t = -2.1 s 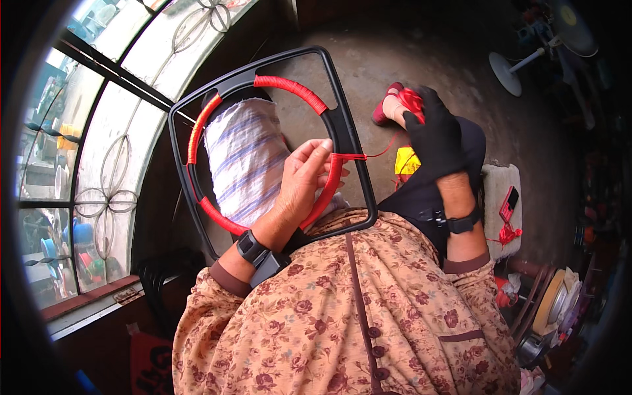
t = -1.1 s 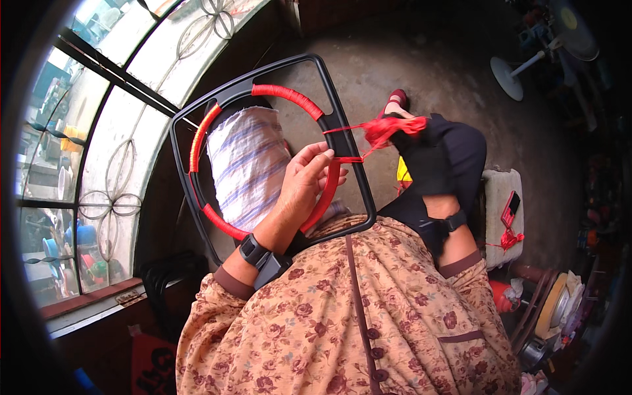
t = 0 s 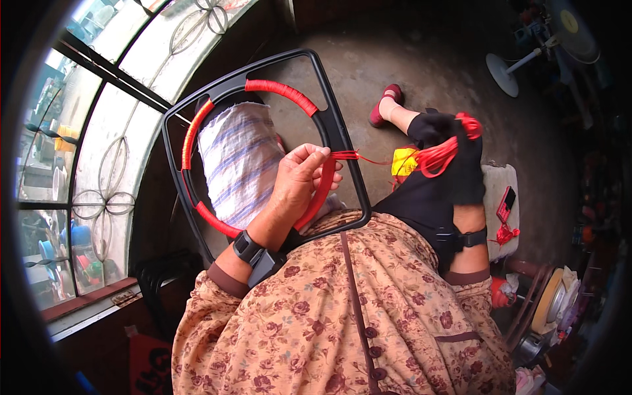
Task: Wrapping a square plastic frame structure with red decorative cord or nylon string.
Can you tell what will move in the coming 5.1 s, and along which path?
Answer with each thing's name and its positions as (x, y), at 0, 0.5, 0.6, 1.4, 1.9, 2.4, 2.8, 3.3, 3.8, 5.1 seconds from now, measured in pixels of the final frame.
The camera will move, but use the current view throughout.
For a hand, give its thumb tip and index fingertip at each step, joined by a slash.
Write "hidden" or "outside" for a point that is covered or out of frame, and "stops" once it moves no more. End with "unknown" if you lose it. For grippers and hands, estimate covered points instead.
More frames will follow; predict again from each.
bundle of red cord: (444, 150) (429, 170) (360, 193) (404, 130) (463, 154) (379, 167) (396, 157) (373, 157) (368, 160) (305, 133)
right hand: (453, 129)/(442, 120) (426, 170)/(420, 156) (365, 191)/(355, 169) (400, 135)/(399, 122) (477, 150)/(469, 144) (372, 167)/(367, 155) (395, 134)/(387, 136) (360, 167)/(356, 147) (355, 160)/(350, 148) (338, 156)/(333, 148)

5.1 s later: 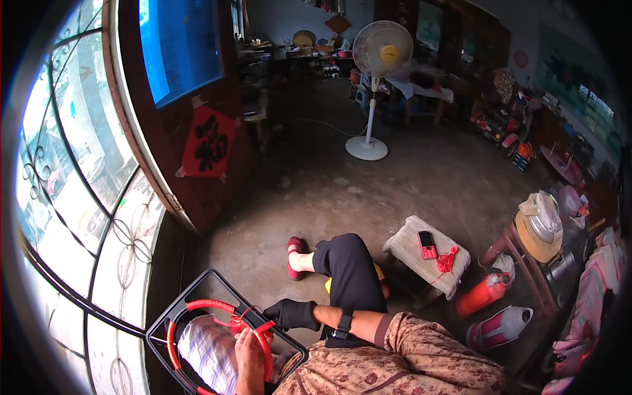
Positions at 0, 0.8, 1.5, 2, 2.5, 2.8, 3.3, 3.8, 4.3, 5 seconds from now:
bundle of red cord: (240, 324) (290, 306) (368, 237) (260, 309) (255, 313) (316, 268) (304, 310) (294, 312) (291, 314) (318, 302)
left hand: (252, 329)/(254, 326) (248, 332)/(248, 332) (248, 330)/(254, 331) (252, 337)/(250, 332) (247, 331)/(237, 325) (252, 333)/(259, 335) (255, 327)/(253, 324) (257, 331)/(257, 331) stops
right hand: (271, 325)/(265, 322) (289, 322)/(283, 309) (376, 221)/(368, 232) (266, 328)/(255, 312) (261, 309)/(244, 287) (320, 266)/(314, 259) (288, 293)/(279, 295) (284, 285)/(284, 296) (280, 326)/(275, 316) (298, 288)/(301, 292)

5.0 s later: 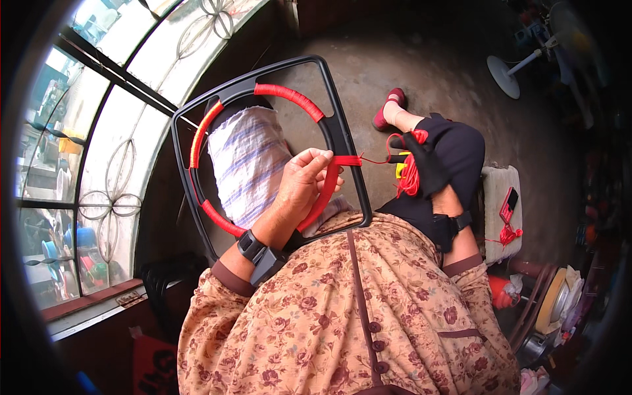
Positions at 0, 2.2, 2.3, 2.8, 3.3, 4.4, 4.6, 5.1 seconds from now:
black square plastic frame with red-wrapped ring: (265, 160) (267, 154) (267, 154) (264, 157) (263, 162) (273, 152) (279, 151) (274, 145)
bundle of red cord: (411, 168) (466, 118) (476, 154) (407, 169) (425, 174) (301, 125) (331, 140) (489, 156)
left hand: (327, 152)/(327, 158) (330, 151)/(329, 145) (329, 152)/(327, 143) (333, 148)/(329, 143) (327, 149)/(326, 151) (299, 147)/(298, 131) (316, 149)/(313, 135) (329, 146)/(330, 147)
right hand: (404, 138)/(400, 144) (460, 115)/(451, 103) (458, 119)/(446, 107) (387, 159)/(384, 164) (426, 151)/(416, 150) (356, 127)/(358, 105) (334, 143)/(334, 124) (489, 147)/(483, 147)

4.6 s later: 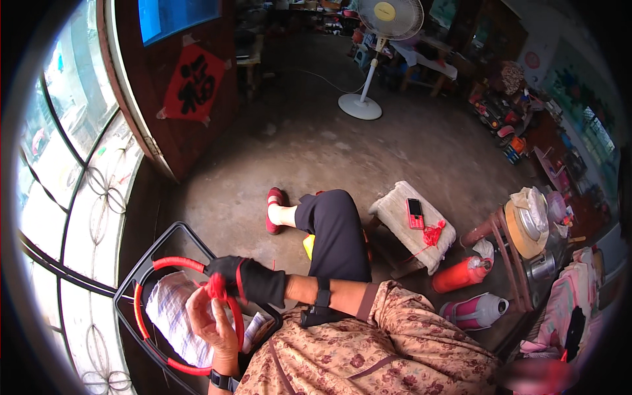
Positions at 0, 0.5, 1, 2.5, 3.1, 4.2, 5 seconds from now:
bundle of red cord: (218, 286) (353, 203) (276, 284) (270, 283) (337, 226) (205, 290) (286, 242)
left hand: (212, 298)/(204, 290) (224, 288)/(226, 288) (215, 292)/(218, 289) (233, 295)/(236, 300) (246, 286)/(244, 291) (219, 298)/(220, 292) (222, 294)/(221, 292)
right hand: (222, 287)/(214, 273) (348, 197)/(343, 201) (259, 269)/(259, 278) (254, 287)/(256, 288) (334, 213)/(330, 203) (240, 287)/(234, 285) (263, 258)/(261, 250)

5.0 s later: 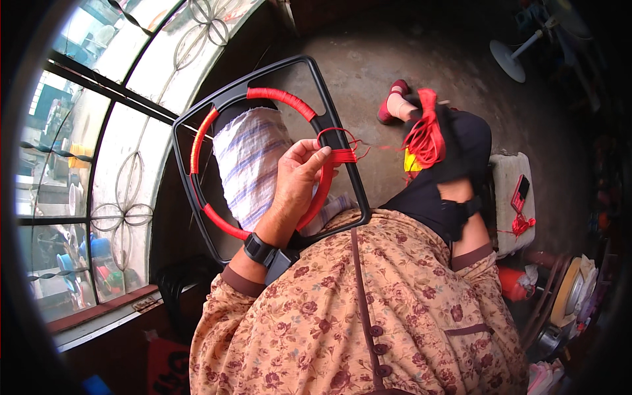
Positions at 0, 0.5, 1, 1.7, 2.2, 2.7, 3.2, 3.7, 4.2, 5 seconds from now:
bundle of red cord: (427, 133) (387, 164) (505, 143) (319, 136) (426, 136) (397, 159) (385, 148) (500, 144) (307, 116) (504, 99)
left hand: (327, 149)/(324, 147) (329, 149)/(326, 150) (323, 141)/(326, 146) (308, 148)/(307, 136) (327, 142)/(332, 149) (330, 143)/(333, 148) (325, 143)/(326, 148) (329, 143)/(331, 149) (303, 138)/(308, 134) (323, 140)/(321, 131)
right hand: (395, 135)/(393, 125) (382, 165)/(376, 160) (460, 164)/(442, 155) (338, 135)/(337, 103) (431, 132)/(428, 123) (391, 136)/(386, 145) (399, 118)/(392, 126) (511, 122)/(501, 116) (357, 120)/(349, 106) (519, 122)/(509, 114)

